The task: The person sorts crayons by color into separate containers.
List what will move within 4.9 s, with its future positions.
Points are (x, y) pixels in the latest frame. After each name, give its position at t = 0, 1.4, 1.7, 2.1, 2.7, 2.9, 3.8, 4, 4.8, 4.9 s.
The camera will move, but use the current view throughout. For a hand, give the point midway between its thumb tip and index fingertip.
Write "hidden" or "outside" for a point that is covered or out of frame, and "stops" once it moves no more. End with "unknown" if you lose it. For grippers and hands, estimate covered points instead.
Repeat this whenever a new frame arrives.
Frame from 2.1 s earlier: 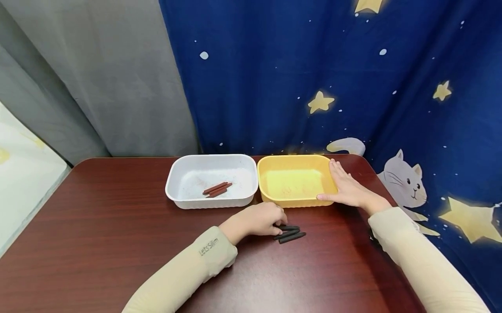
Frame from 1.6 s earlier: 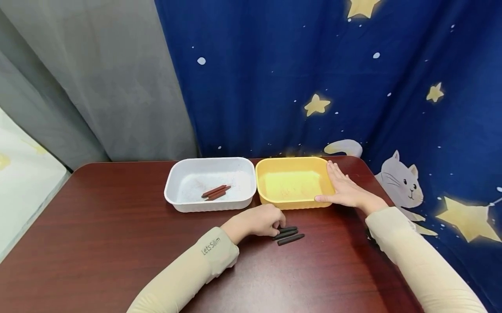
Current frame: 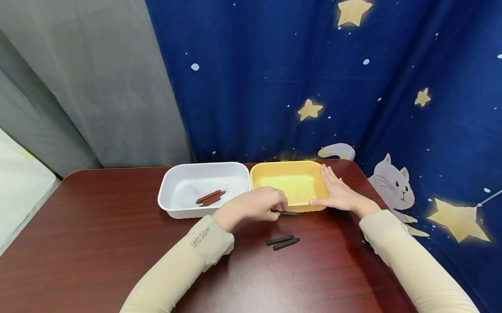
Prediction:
black crayon: (286, 213) (285, 197) (285, 198) (287, 203) stops
left hand: (276, 213) (274, 198) (273, 198) (279, 196) (279, 201) (280, 208) (278, 240) stops

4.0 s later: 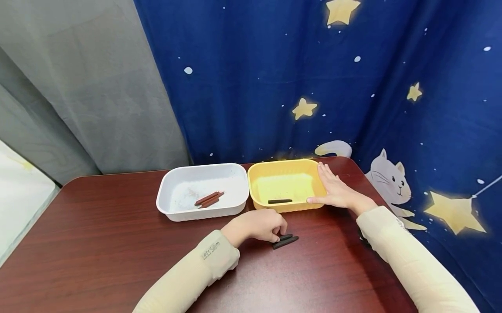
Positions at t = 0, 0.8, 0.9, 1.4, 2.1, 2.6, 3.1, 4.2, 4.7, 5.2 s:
black crayon: (283, 237) (283, 236) (284, 235) (287, 226) (287, 197) (284, 196) (280, 197) hidden (276, 196) (276, 196)
left hand: (274, 239) (271, 238) (272, 237) (276, 227) (277, 198) (274, 197) (270, 196) (285, 222) (283, 240) (282, 247)

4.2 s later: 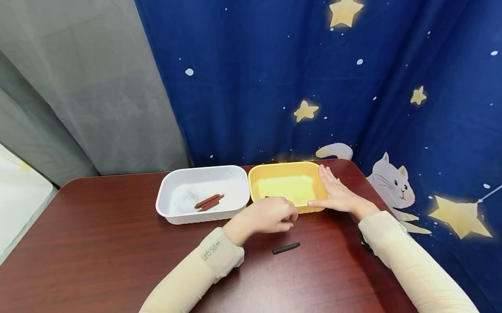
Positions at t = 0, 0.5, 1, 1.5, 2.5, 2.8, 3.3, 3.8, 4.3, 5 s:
black crayon: (285, 248) (285, 248) (291, 247) (291, 247) (291, 234) (293, 224) (295, 208) (288, 192) (287, 192) (282, 197)
left hand: (287, 226) (285, 244) (284, 251) (282, 250) (283, 238) (286, 228) (289, 209) (282, 194) (280, 193) (276, 197)

